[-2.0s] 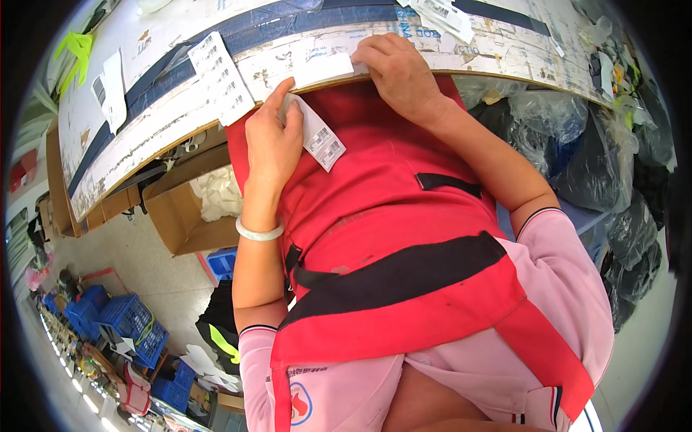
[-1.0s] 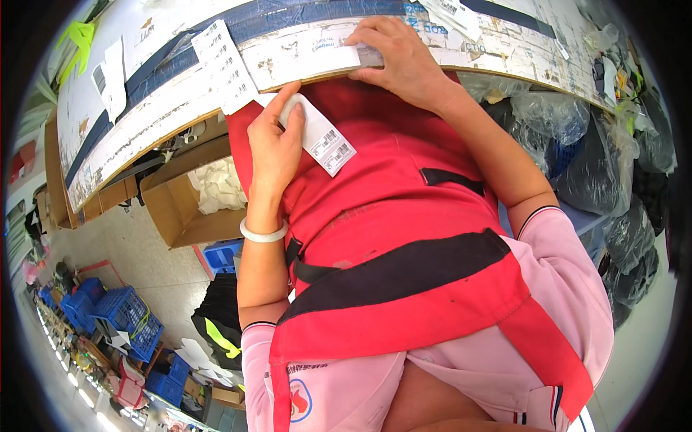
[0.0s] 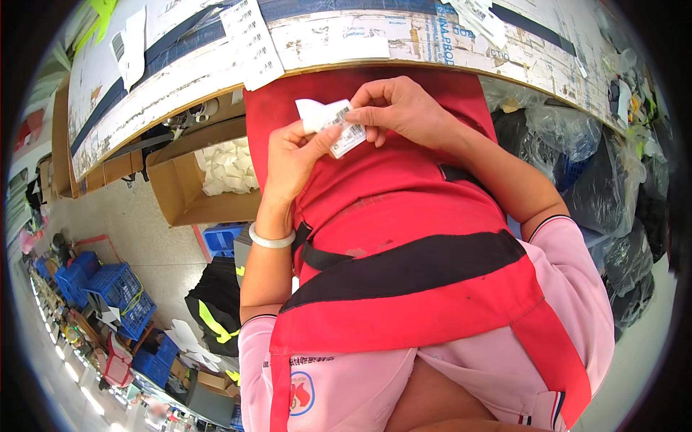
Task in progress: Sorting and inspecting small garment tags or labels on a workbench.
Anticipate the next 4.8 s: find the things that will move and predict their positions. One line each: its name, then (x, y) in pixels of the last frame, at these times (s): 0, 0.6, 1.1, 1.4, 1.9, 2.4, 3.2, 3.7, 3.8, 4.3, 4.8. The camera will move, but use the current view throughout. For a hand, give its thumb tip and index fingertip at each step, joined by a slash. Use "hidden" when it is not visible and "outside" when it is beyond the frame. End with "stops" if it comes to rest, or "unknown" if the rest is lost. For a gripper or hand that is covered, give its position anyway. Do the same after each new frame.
white label backing strip: (330, 122) (338, 130) (329, 151) (327, 149) (326, 149) (325, 148) (324, 144) (324, 140) (323, 141) (327, 131) (312, 115)
small barcode label: (338, 119) (327, 124) (355, 61) (357, 44) (355, 47) (354, 47) (469, 25) (468, 20) (466, 20) hidden hidden
small barcode label: (348, 140) (355, 140) (342, 171) (338, 177) (338, 176) (337, 176) (340, 178) (344, 173) (343, 174) (347, 154) (332, 119)
left hand: (335, 128)/(340, 124) (342, 130)/(342, 134) (296, 110)/(331, 133) (300, 106)/(333, 127) (299, 105)/(332, 124) (298, 105)/(330, 124) (326, 147)/(332, 123) (333, 137)/(336, 121) (332, 137)/(336, 123) (330, 119)/(334, 109) (335, 130)/(339, 127)
right hand: (352, 116)/(352, 121) (357, 114)/(355, 109) (372, 55)/(370, 57) (370, 38)/(374, 42) (370, 37)/(372, 44) (367, 38)/(370, 46) (471, 28)/(490, 32) (471, 17)/(488, 17) (469, 16)/(486, 17) (393, 80)/(396, 82) (354, 108)/(353, 112)

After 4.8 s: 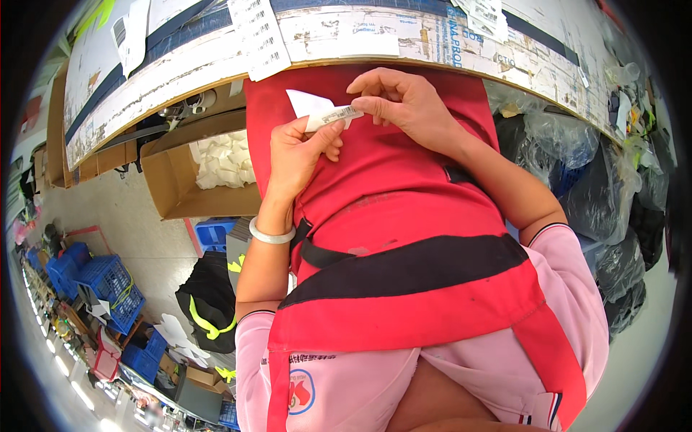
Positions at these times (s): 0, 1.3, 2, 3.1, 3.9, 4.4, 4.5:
white label backing strip: (316, 110) (328, 126) (322, 128) (241, 165) hidden hidden hidden
small barcode label: (336, 116) (362, 42) (409, 19) (420, 45) (433, 46) stops
left hand: (338, 126)/(343, 124) (320, 109)/(340, 121) (320, 118)/(334, 122) (231, 162)/(236, 155) (231, 135)/(227, 127) (250, 116)/(257, 109) (245, 117)/(264, 114)
right hand: (359, 105)/(358, 109) (375, 35)/(379, 41) (432, 16)/(426, 21) (443, 63)/(441, 54) (286, 73)/(273, 54) (280, 80)/(275, 71) (277, 81)/(276, 73)

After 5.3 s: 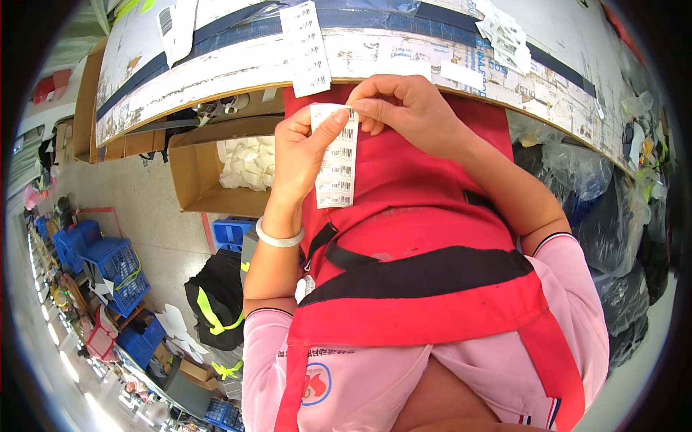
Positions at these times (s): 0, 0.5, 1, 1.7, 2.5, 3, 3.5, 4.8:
long barcode label strip: (336, 157) (341, 159) (362, 153) (349, 158) (349, 157) (349, 156) hidden (348, 155)
small barcode label: (335, 113) (342, 120) (368, 113) (458, 71) (455, 71) (454, 71) hidden (453, 71)
small barcode label: (342, 134) (348, 143) (372, 135) (361, 127) (361, 126) (361, 126) hidden (361, 124)
small barcode label: (338, 152) (343, 160) (364, 150) (355, 142) (355, 141) (354, 140) hidden (354, 140)
small barcode label: (336, 170) (340, 176) (357, 165) (349, 159) (349, 158) (348, 157) hidden (348, 156)
small barcode label: (335, 186) (339, 190) (352, 179) (344, 176) (343, 175) (343, 174) hidden (343, 173)
left hand: (343, 113)/(347, 116) (355, 120)/(355, 113) (372, 124)/(373, 121) (350, 122)/(355, 122) unknown
right hand: (361, 107)/(355, 112) (361, 124)/(353, 128) (389, 111)/(383, 115) (474, 71)/(472, 75) (466, 69)/(466, 74) (465, 69)/(465, 73) unknown

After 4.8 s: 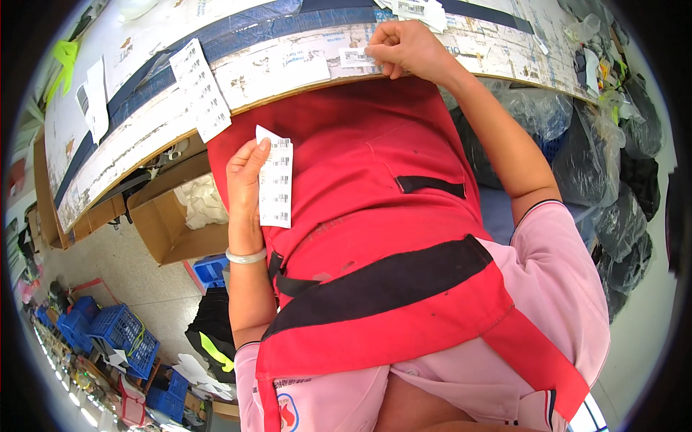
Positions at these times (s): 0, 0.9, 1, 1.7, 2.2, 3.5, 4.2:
small barcode label: (358, 62) (293, 155) (294, 153) (323, 167) hidden hidden hidden
long barcode label strip: (276, 178) (286, 196) (287, 195) (292, 189) (273, 185) (285, 173) (302, 166)
small barcode label: (358, 55) (298, 143) (299, 141) (324, 160) hidden hidden hidden
small barcode label: (279, 144) (293, 174) (294, 173) hidden hidden (275, 138) (284, 126)
small barcode label: (277, 161) (289, 192) (290, 191) (280, 182) (273, 176) (287, 156) (300, 140)
small barcode label: (276, 179) (287, 209) (288, 208) (282, 201) (278, 195) (286, 174) (302, 160)
small barcode label: (276, 198) (285, 223) (286, 222) (284, 217) (282, 214) (287, 190) (307, 178)
left hand: (267, 143)/(273, 139) (284, 166)/(282, 160) (286, 167)/(284, 160) (288, 192)/(289, 179) (263, 167)/(249, 147) (281, 145)/(283, 140) (288, 143)/(291, 135)
right hand: (369, 50)/(375, 55) (314, 130)/(309, 117) (311, 147)/(307, 136) (343, 152)/(338, 144) (391, 43)/(387, 35) (292, 120)/(293, 125) (295, 114)/(297, 112)

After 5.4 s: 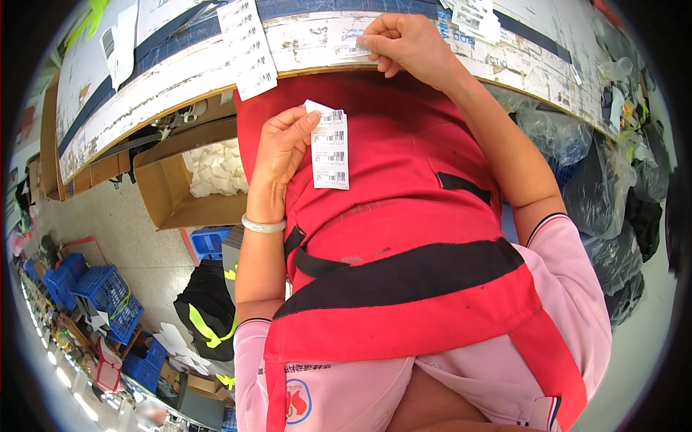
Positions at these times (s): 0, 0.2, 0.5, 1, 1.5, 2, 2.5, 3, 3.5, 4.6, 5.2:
small barcode label: (350, 49) (351, 49) (351, 49) (350, 48) (464, 27) hidden hidden hidden hidden hidden hidden
small barcode label: (331, 117) (331, 117) (331, 117) (331, 117) (321, 121) (336, 120) (321, 125) (354, 50) (351, 49) (349, 51) (467, 34)

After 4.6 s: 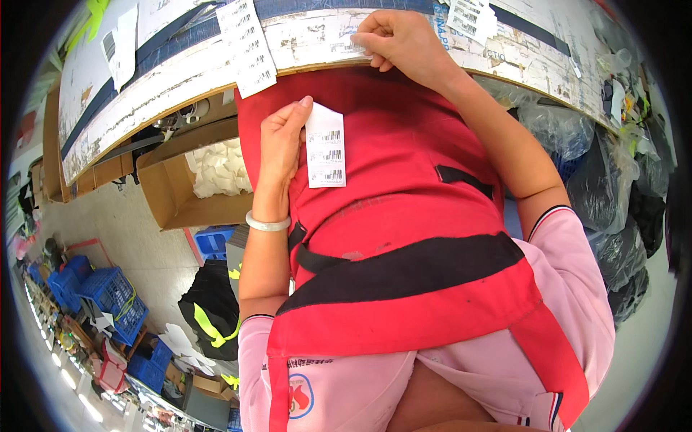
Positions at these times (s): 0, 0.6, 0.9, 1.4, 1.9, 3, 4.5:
long barcode label strip: (325, 145) (320, 140) (324, 141) (326, 146) (324, 150) (322, 146) (335, 125)
small barcode label: (346, 48) (464, 29) hidden hidden hidden hidden hidden
small barcode label: (325, 136) (322, 135) (325, 133) (319, 133) (344, 76) (347, 47) hidden
small barcode label: (325, 156) (325, 155) (329, 153) (332, 152) (325, 157) (323, 153) (342, 130)
left hand: (306, 100)/(319, 109) (291, 101)/(306, 101) (291, 104)/(306, 106) (326, 139)/(328, 121) (311, 111)/(332, 125) (317, 113)/(331, 120) (329, 124)/(332, 108)
right hand: (355, 38)/(361, 42) (477, 27)/(487, 23) (367, 111)/(371, 114) (342, 136)/(347, 142) (360, 70)/(360, 73) (356, 37)/(364, 44) (370, 121)/(372, 123)

